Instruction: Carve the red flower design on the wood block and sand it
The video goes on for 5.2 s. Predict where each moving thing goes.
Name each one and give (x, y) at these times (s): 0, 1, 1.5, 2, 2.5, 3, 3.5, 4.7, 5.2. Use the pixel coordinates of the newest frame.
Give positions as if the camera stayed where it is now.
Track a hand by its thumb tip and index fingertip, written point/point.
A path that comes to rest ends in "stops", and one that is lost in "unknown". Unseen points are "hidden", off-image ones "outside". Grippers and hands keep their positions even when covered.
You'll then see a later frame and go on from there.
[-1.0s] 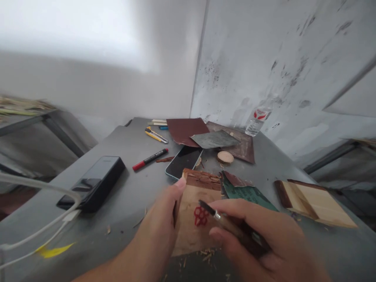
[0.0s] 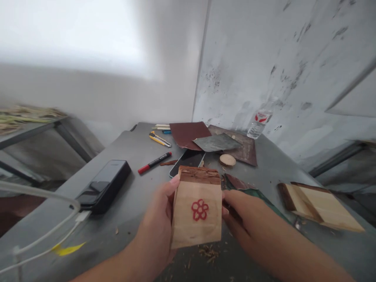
wood block with red flower design: (199, 207) (202, 209) (202, 216) (201, 215) (200, 211) (190, 194) (204, 207) (208, 207) (212, 203)
wooden-handled carving knife: (231, 211) (232, 237) hidden hidden hidden hidden hidden hidden hidden
green-backed brown sandpaper piece: (253, 195) (268, 230) (228, 246) (226, 254) (226, 258) (221, 247) (217, 256) (225, 255) (213, 263)
left hand: (190, 178)/(207, 172) (191, 180)/(216, 183) (202, 186)/(217, 199) (198, 188)/(214, 206) (194, 183)/(214, 187) (182, 171)/(201, 177) (205, 186)/(225, 197) (205, 196)/(227, 205) (205, 198)/(225, 205)
right hand: (222, 206)/(214, 208) (245, 172)/(242, 163) (221, 204)/(216, 211) (215, 225)/(217, 233) (214, 225)/(230, 231) (223, 217)/(218, 208) (217, 221)/(213, 233) (218, 216)/(220, 227) (214, 222)/(217, 233)

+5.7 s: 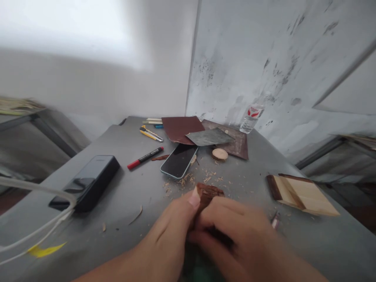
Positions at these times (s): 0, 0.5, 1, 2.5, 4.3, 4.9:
wood block with red flower design: (204, 199) (204, 199) (201, 225) (193, 208) hidden (200, 208)
green-backed brown sandpaper piece: (200, 262) (200, 261) (246, 233) (227, 234) (210, 246) (208, 250)
left hand: (197, 191)/(214, 200) (198, 188)/(213, 199) (197, 187)/(224, 207) (187, 177)/(211, 183) unknown
right hand: (202, 224)/(206, 236) (202, 220)/(205, 229) (226, 178)/(232, 190) (216, 195)/(221, 202) (204, 210)/(198, 216) (208, 212)/(213, 227)

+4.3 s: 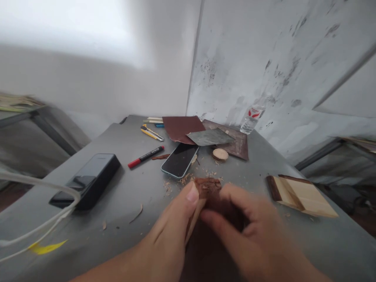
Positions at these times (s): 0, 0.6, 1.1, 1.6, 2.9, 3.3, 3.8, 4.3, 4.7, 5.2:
wood block with red flower design: hidden (202, 209) (201, 207) (200, 209) (194, 207) (192, 200) (187, 196) (186, 195) (188, 198) (194, 209)
wooden-handled carving knife: hidden hidden hidden hidden hidden (244, 174) (226, 196) (227, 192) (227, 193) (225, 198)
green-backed brown sandpaper piece: (213, 247) (211, 250) (214, 244) (218, 228) (234, 174) stops
right hand: (205, 211)/(200, 216) (209, 213)/(215, 228) (211, 207)/(213, 220) (215, 201)/(221, 215) (206, 210)/(195, 209) (243, 177)/(232, 168) (227, 198)/(209, 189) (234, 199)/(216, 185) (235, 195)/(214, 187) (235, 204)/(212, 191)

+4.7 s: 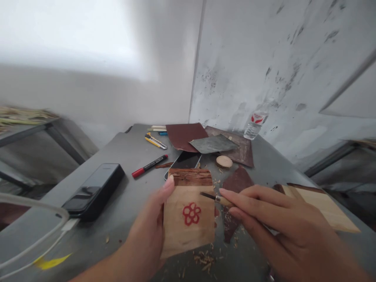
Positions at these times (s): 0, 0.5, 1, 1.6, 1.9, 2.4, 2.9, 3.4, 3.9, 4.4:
wood block with red flower design: (190, 211) (197, 223) (195, 219) (198, 220) (202, 230) (194, 212) (189, 209) (191, 211) (194, 216) (191, 211)
wooden-handled carving knife: (230, 205) (228, 211) (231, 227) (223, 213) (216, 220) (219, 229) (232, 208) (228, 209) (224, 212) (226, 212)
left hand: (181, 179)/(209, 186) (187, 182)/(219, 194) (186, 181)/(224, 195) (192, 182)/(225, 190) (195, 188)/(233, 197) (183, 177)/(220, 188) (188, 176)/(213, 185) (178, 178)/(210, 181) (186, 179)/(222, 187) (176, 177)/(208, 178)
right hand: (239, 208)/(217, 199) (239, 218)/(215, 204) (237, 232)/(212, 221) (230, 223)/(212, 224) (227, 230)/(200, 218) (234, 235)/(207, 225) (239, 216)/(218, 211) (238, 219)/(216, 208) (233, 220)/(208, 205) (237, 218)/(215, 213)

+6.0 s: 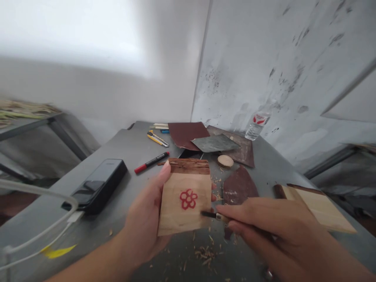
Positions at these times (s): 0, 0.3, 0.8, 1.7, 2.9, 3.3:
wood block with red flower design: (186, 197) (195, 210) (190, 199) hidden (212, 206) (206, 208)
wooden-handled carving knife: (230, 222) (224, 234) (240, 209) (234, 188) (236, 188) (228, 200)
left hand: (176, 162)/(206, 172) (185, 171)/(218, 185) (177, 167)/(210, 173) unknown
right hand: (233, 225)/(220, 231) (224, 236)/(225, 246) (233, 212)/(242, 233) (221, 187)/(221, 191) (225, 188)/(229, 194) (217, 201)/(230, 206)

